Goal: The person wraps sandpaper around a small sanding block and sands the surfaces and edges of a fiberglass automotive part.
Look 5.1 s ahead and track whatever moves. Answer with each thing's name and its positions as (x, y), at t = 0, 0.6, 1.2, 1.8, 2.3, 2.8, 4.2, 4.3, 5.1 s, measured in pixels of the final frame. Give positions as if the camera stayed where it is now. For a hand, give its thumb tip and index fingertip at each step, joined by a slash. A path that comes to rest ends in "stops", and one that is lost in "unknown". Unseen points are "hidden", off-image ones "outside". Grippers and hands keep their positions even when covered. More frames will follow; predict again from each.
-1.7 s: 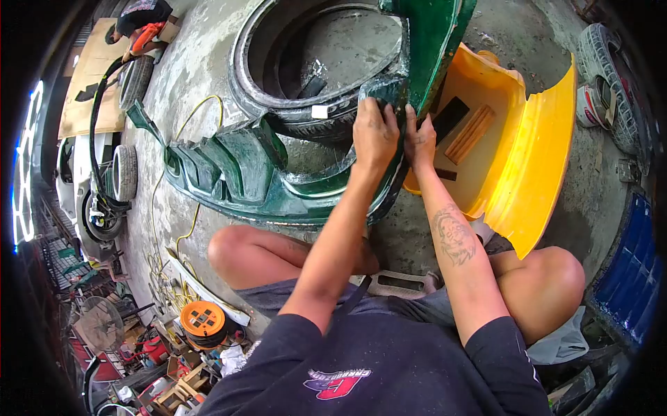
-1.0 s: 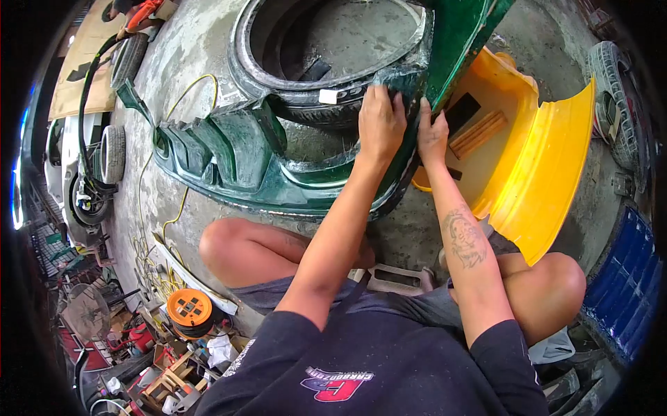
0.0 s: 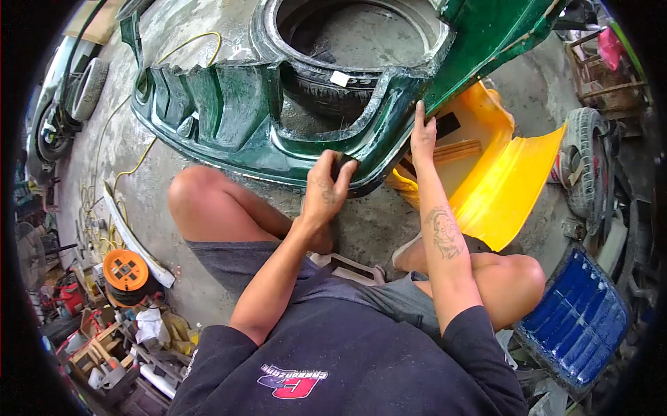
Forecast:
sanding block wrapped in black sandpaper: (340, 163) (379, 180) (348, 156) (337, 152) (310, 144) (306, 144) (264, 145) (272, 146) (350, 168)
left hand: (354, 162)/(343, 163) (386, 187)/(377, 175) (355, 152)/(347, 153) (346, 147)/(339, 150) (314, 130)/(315, 135) (320, 133)/(317, 136) (254, 122)/(260, 127) (264, 122)/(269, 128) (357, 162)/(353, 163)
right hand: (421, 102)/(424, 111) (429, 172)/(436, 171) (383, 141)/(382, 133) (380, 153)/(371, 136) (372, 178)/(390, 150) (344, 211)/(358, 180) (385, 183)/(388, 175) (415, 157)/(419, 154) (411, 149)/(399, 150)

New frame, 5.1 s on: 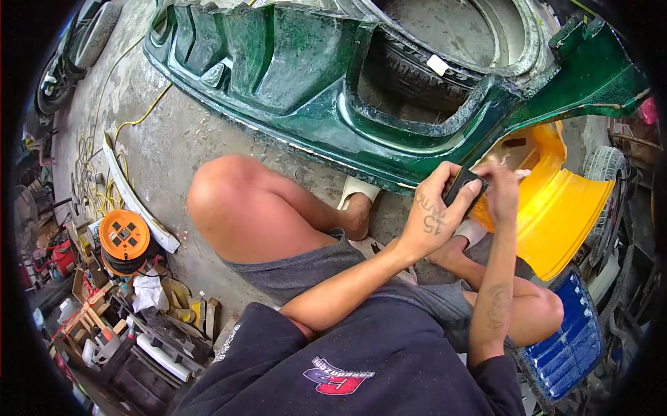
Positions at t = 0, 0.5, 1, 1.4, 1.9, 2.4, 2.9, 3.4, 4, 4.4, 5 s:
green fiberglass bumper diffuser: (328, 104) (328, 104) (328, 104) (328, 104) (338, 110) (334, 109) (349, 108) stops
sanding block wrapped in black sandpaper: (464, 187) (446, 181) (432, 175) (444, 169) (499, 154) (494, 140) (488, 168) (531, 201) (495, 183) (502, 172) (496, 177)
left hand: (477, 185)/(466, 180) (460, 177)/(451, 175) (452, 161)/(445, 159) (463, 168)/(451, 164) (504, 157)/(503, 148) (506, 142)/(493, 135) (498, 142)/(499, 141) (559, 176)/(553, 179) (510, 176)/(505, 148) (512, 160)/(509, 125) (511, 160)/(508, 140)
right hand: (500, 169)/(487, 166) (350, 190)/(333, 166) (470, 207)/(472, 185) (506, 150)/(501, 145) (527, 122)/(506, 121) (522, 122)/(502, 122) (549, 139)/(533, 122) (561, 199)/(558, 178) (519, 181)/(518, 179) (518, 179)/(508, 172) (514, 183)/(509, 165)

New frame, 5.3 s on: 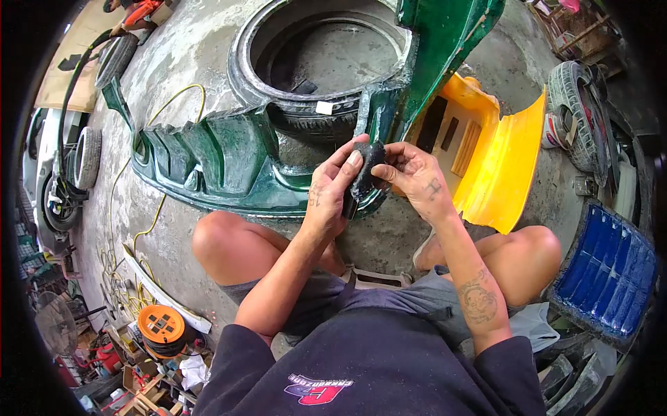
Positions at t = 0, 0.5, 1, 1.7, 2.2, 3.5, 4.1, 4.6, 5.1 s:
green fiberglass bumper diffuser: (264, 175) (264, 175) (264, 175) (267, 172) (265, 174) (271, 166) (255, 169) (254, 172) (268, 188)
sanding block wrapped in black sandpaper: (363, 174) (362, 169) (357, 163) (316, 169) (208, 234) (230, 202) (221, 195) (140, 191) (377, 171)
left hand: (358, 155)/(366, 138) (364, 164)/(357, 140) (368, 164)/(361, 139) (320, 175)/(306, 149) (195, 229)/(196, 229) (219, 203)/(224, 199) (210, 191)/(213, 192) (132, 183)/(127, 179) (381, 172)/(374, 151)
right hand: (376, 168)/(376, 153) (381, 172)/(371, 171) (396, 152)/(389, 149) (414, 115)/(407, 128) (440, 43)/(464, 59) (508, 91)/(502, 96) (501, 120)/(491, 121) (497, 126)/(485, 123) (502, 114)/(502, 107)

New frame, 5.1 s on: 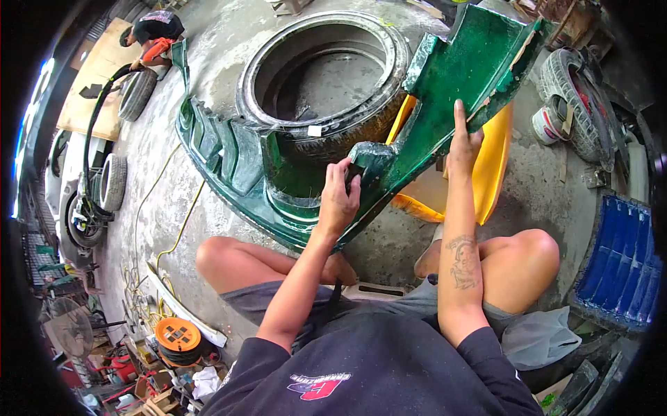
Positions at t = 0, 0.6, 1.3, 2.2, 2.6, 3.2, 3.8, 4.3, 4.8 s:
green fiberglass bumper diffuser: (261, 196) (262, 196) (251, 193) (255, 193) (264, 175) (273, 174) (285, 165) stops
sanding block wrapped in black sandpaper: (352, 177) (373, 171) (395, 164) (308, 130) (300, 131) (385, 151) (358, 102) (354, 106) (354, 106)
small white soap-like block: (315, 131) (315, 131) (315, 131) (315, 131) (315, 131) (315, 131) (315, 131) (313, 114) (310, 135)
left hand: (357, 177)/(348, 160) (377, 179)/(373, 162) (400, 172)/(398, 158) (323, 130)/(309, 122) (310, 132)/(297, 126) (391, 159)/(384, 143) (364, 106)/(356, 92) (327, 112)/(322, 101) (318, 135)/(316, 126)
right hand: (461, 105)/(466, 100) (461, 109)/(464, 110) (475, 114)/(505, 116) (504, 47)/(521, 51) (506, 45)/(516, 46) stops

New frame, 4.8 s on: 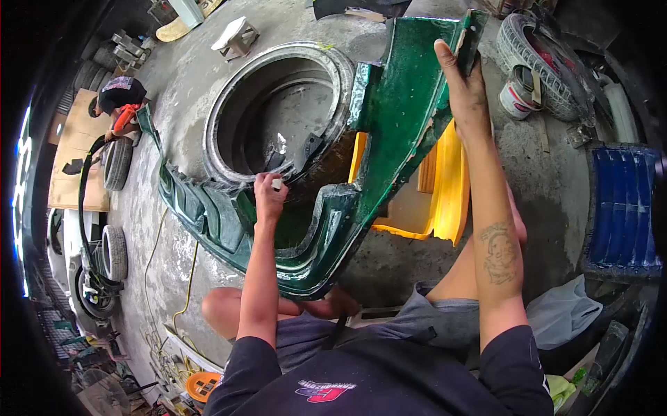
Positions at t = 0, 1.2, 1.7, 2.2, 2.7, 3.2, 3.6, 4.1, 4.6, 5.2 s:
sanding block wrapped in black sandpaper: (308, 149) (308, 149) (308, 149) (308, 149) (308, 149) (308, 149) (308, 149) (308, 149) (307, 147) (426, 198)
small white soap-like block: (277, 184) hidden hidden hidden hidden hidden (301, 179) (287, 180) (276, 181) (276, 181)
left hand: (283, 185)/(279, 176) (423, 66)/(425, 56) (434, 74)/(435, 67) (393, 159)/(396, 148) (394, 155)/(395, 145) (402, 133)/(403, 126) (313, 169)/(306, 163) (305, 165)/(289, 150) (308, 150)/(300, 133) (417, 203)/(422, 194)

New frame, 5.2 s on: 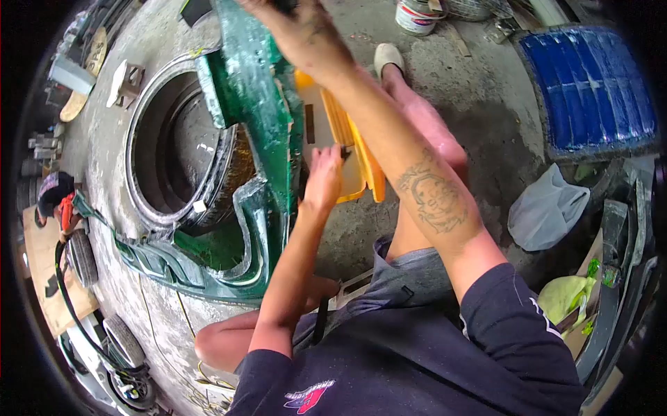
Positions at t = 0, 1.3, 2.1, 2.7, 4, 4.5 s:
green fiberglass bumper diffuser: (193, 272) (206, 287) (206, 287) (206, 287) (191, 322) (189, 298)
sanding block wrapped in black sandpaper: (343, 154) (315, 245) (308, 243) (316, 244) (264, 254) (253, 196)
left hand: (336, 164)/(338, 152) (307, 234)/(313, 221) (306, 234)/(295, 212) (314, 235)/(311, 214) (271, 241)/(252, 230) (273, 193)/(245, 177)
right hand: outside (367, 251)/(348, 222) (331, 234)/(335, 229) (334, 232)/(337, 226) outside outside

